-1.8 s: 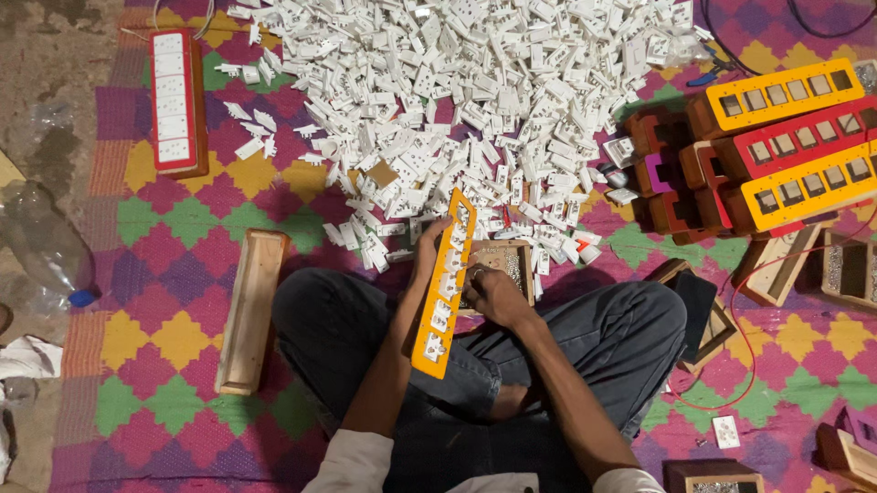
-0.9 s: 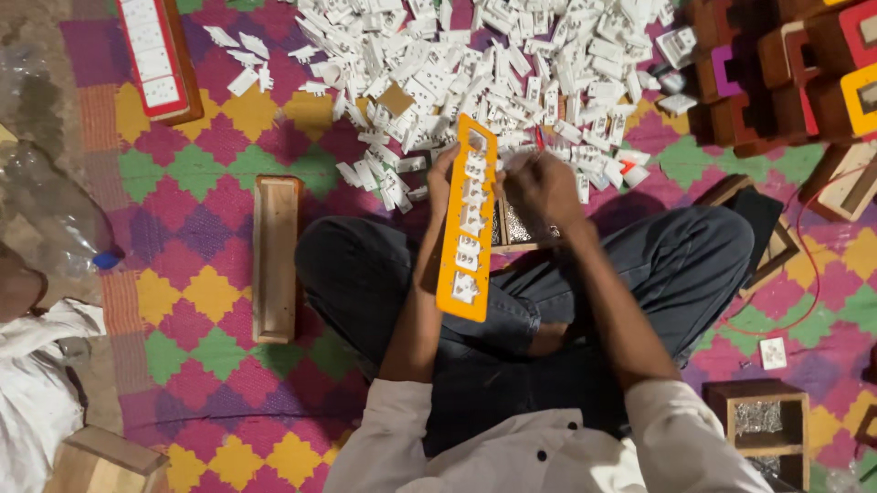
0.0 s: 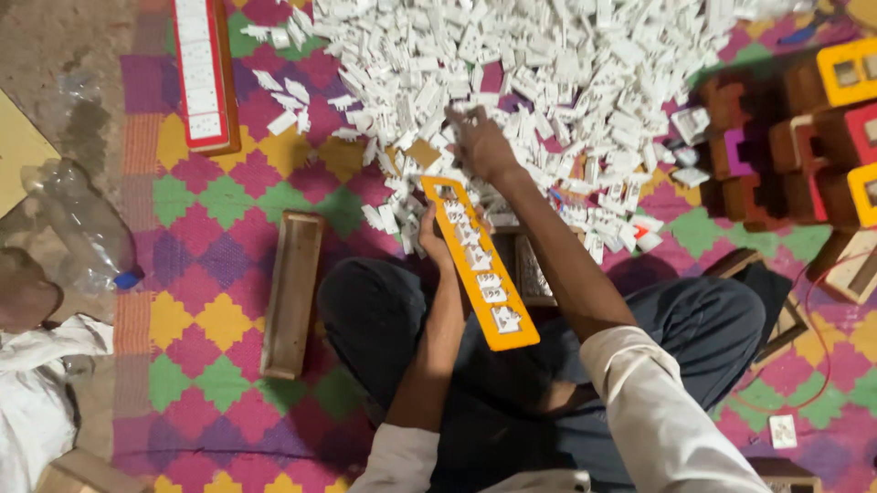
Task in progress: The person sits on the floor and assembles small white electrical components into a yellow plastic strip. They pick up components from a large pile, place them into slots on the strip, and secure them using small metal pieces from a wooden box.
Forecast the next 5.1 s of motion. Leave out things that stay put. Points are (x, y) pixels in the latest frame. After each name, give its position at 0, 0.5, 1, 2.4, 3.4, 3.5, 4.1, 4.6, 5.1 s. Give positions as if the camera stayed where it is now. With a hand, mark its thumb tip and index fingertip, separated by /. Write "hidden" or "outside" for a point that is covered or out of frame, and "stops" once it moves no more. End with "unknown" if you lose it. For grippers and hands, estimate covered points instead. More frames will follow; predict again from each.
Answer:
yellow slotted plastic strip: (480, 263) (475, 259) (484, 270) (489, 270) (494, 272) (494, 272) (494, 271) (493, 271) (499, 275)
white socket component: hidden (524, 213) (536, 200) (533, 198) (539, 200) (540, 200) (525, 199) (528, 199) (541, 206)
left hand: (429, 206)/(463, 196) (456, 191)/(498, 196) (504, 201)/(539, 217) (497, 204)/(530, 208) (505, 204)/(542, 213) (505, 206)/(545, 216) (501, 199)/(530, 213) (503, 201)/(528, 207) (524, 214)/(539, 220)
right hand: (451, 147)/(451, 110) (544, 206)/(534, 208) (547, 232)/(552, 195) (489, 270)/(486, 261) (564, 213)/(543, 211) (575, 209)/(544, 209) (531, 255)/(533, 238) (545, 225)/(541, 221) (550, 221)/(544, 217)

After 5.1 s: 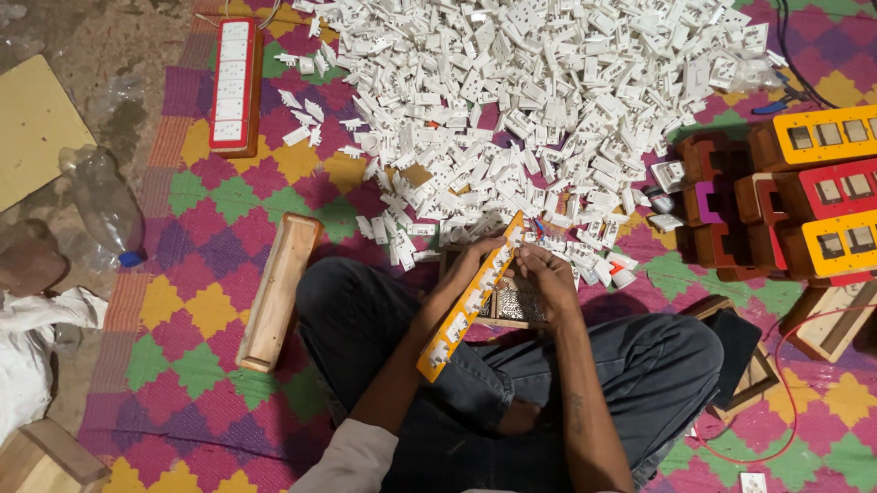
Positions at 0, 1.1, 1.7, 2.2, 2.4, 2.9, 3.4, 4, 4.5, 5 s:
yellow slotted plastic strip: (471, 296) (462, 291) (461, 294) (466, 297) (477, 182) (495, 203) (466, 200) (460, 206) (466, 205) (470, 205)
white socket component: (515, 234) (502, 223) (499, 228) (530, 250) (528, 238) (480, 280) (476, 268) stops
left hand: (498, 240)/(513, 249) (476, 225)/(513, 234) (470, 227)/(507, 236) (481, 235)/(522, 258) (456, 219)/(497, 226) (496, 251)/(488, 234) (484, 245)/(460, 219) stops
right hand: (526, 253)/(522, 249) (511, 248)/(516, 243) (506, 255)/(513, 245) (549, 239)/(528, 252) (532, 253)/(526, 247) (464, 301)/(459, 284) (466, 302)/(466, 284) (488, 278)/(482, 267) (492, 283)/(487, 266) (493, 282)/(490, 263)

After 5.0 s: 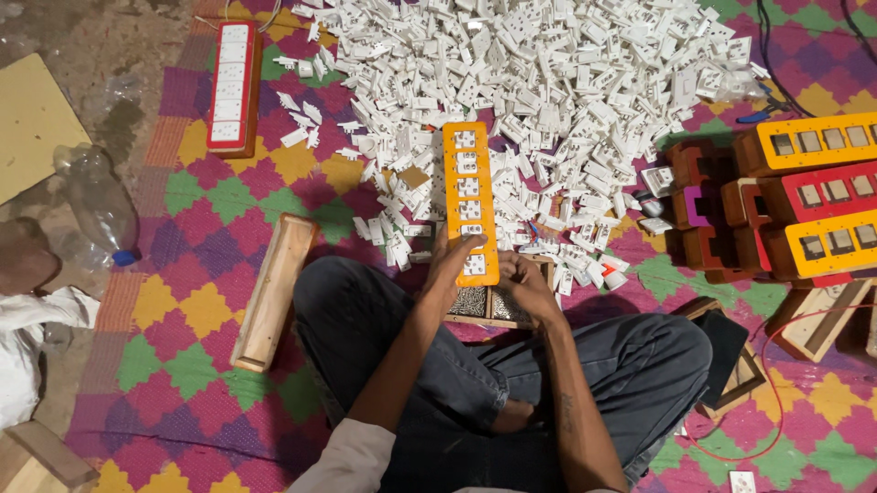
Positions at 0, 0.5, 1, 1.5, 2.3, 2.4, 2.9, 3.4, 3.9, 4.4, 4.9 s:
yellow slotted plastic strip: (470, 203) (474, 196) (475, 197) (469, 206) (474, 209) (475, 209) (459, 214) (458, 214) (476, 189) (488, 191) (489, 216)
white socket component: (474, 264) (479, 264) (478, 261) (473, 263) (477, 273) (477, 273) (468, 261) (467, 261) (485, 260) (486, 271) (484, 284)
left hand: (482, 241)/(462, 222) (487, 235)/(470, 215) (487, 234)/(456, 212) (481, 237)/(467, 219) (486, 243)/(472, 230) (486, 244)/(472, 231) (470, 234)/(467, 226) (470, 236)/(466, 227) (494, 241)/(482, 215) (497, 257)/(491, 226) (503, 264)/(491, 237)
right hand: (492, 278)/(489, 260) (505, 257)/(496, 255) (505, 290)/(505, 263) (513, 282)/(514, 271) (491, 276)/(486, 273) (490, 276)/(485, 273) (479, 270)/(482, 260) (478, 271)/(484, 267) (465, 301)/(468, 290) (466, 293)/(463, 269) (501, 270)/(497, 259)

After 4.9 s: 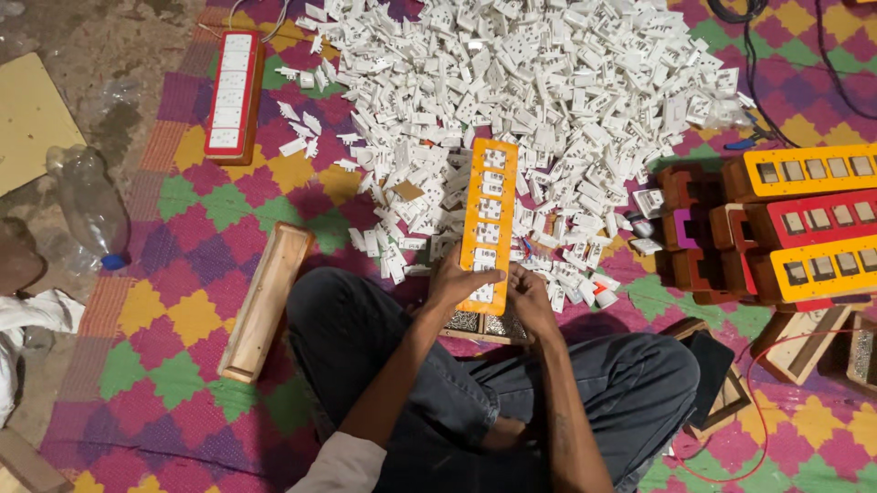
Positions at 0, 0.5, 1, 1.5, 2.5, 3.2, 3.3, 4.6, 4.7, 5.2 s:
yellow slotted plastic strip: (488, 226) (494, 221) (494, 222) (495, 221) (494, 226) (495, 219) (495, 218) (507, 213) (504, 214) (498, 203)
right hand: (498, 280)/(493, 269) (503, 274)/(498, 258) (505, 272)/(500, 259) (502, 274)/(499, 259) (503, 275)/(498, 263) (501, 277)/(498, 265) (501, 277)/(499, 265) (516, 264)/(503, 251) (514, 267)/(504, 252) (512, 266)/(497, 267)

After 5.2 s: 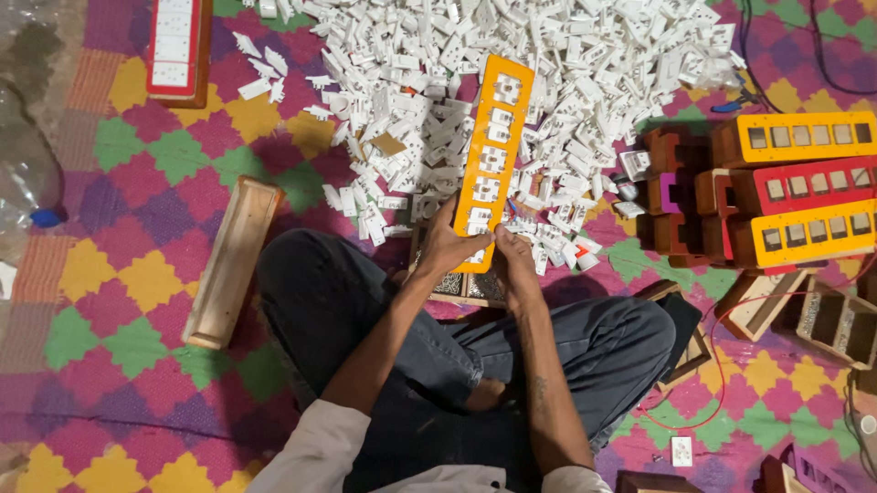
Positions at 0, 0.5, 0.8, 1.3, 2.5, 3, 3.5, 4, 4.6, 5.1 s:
yellow slotted plastic strip: (491, 164) (507, 164) (509, 166) (499, 165) (471, 221) (480, 249) (491, 245) (503, 236) (466, 215) (453, 189)
white socket component: (474, 255) (478, 249) (480, 248) (475, 250) (470, 288) (470, 323) (475, 318) (494, 317) (466, 275) (462, 266)
left hand: (492, 234)/(483, 199) (493, 212)/(494, 197) (492, 208)/(491, 196) (483, 205)/(479, 189) (469, 245)/(463, 236) (471, 280)/(465, 265) (482, 270)/(477, 250) (494, 272)/(490, 252) (460, 234)/(464, 221) (468, 221)/(460, 209)
right hand: (500, 231)/(484, 232) (501, 229)/(487, 230) (499, 229)/(486, 224) (497, 228)/(484, 234) (495, 287)/(499, 283) (493, 313)/(491, 303) (497, 302)/(494, 292) (516, 298)/(509, 288) (487, 283)/(489, 266) (489, 263)/(485, 262)

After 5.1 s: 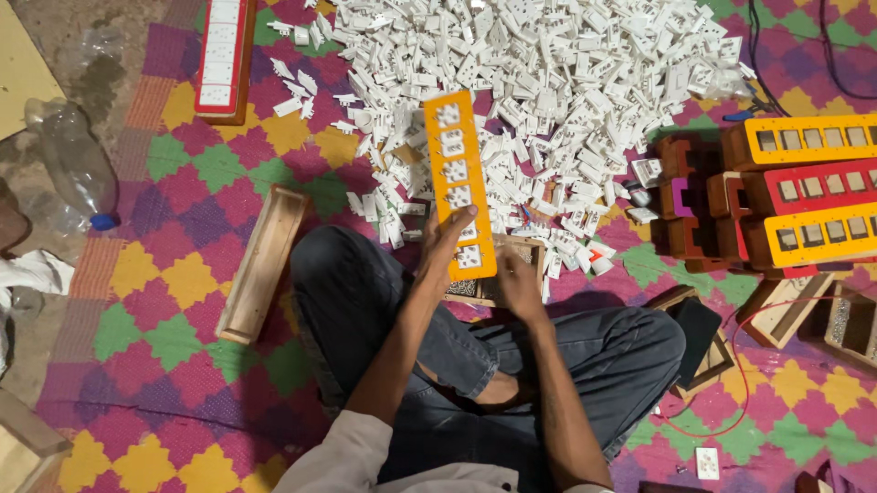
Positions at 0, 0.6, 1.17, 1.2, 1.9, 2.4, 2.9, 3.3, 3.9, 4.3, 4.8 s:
yellow slotted plastic strip: (459, 185) (461, 189) (484, 200) (484, 200) (484, 203) (496, 196) (491, 194) (503, 189) (493, 194) (494, 222) (481, 225)
white socket component: (469, 256) (468, 259) (474, 267) (474, 267) (475, 267) (472, 266) (471, 266) (474, 260) (475, 267) (486, 281) (478, 285)
left hand: (473, 213)/(467, 204) (475, 218)/(468, 206) (490, 230)/(487, 216) (489, 230)/(485, 216) (493, 227)/(486, 213) (501, 225)/(494, 213) (501, 222)/(493, 215) (510, 221)/(501, 212) (505, 221)/(501, 214) (503, 238)/(494, 229) (486, 248)/(482, 230)
right hand: (495, 255)/(492, 256) (479, 266)/(480, 246) (492, 246)/(487, 229) (492, 246)/(487, 230) (502, 234)/(496, 235) (502, 238)/(496, 232) (500, 234)/(488, 235) (502, 236)/(486, 236) (499, 240)/(490, 239) (504, 254)/(507, 248) (496, 256)/(499, 245)

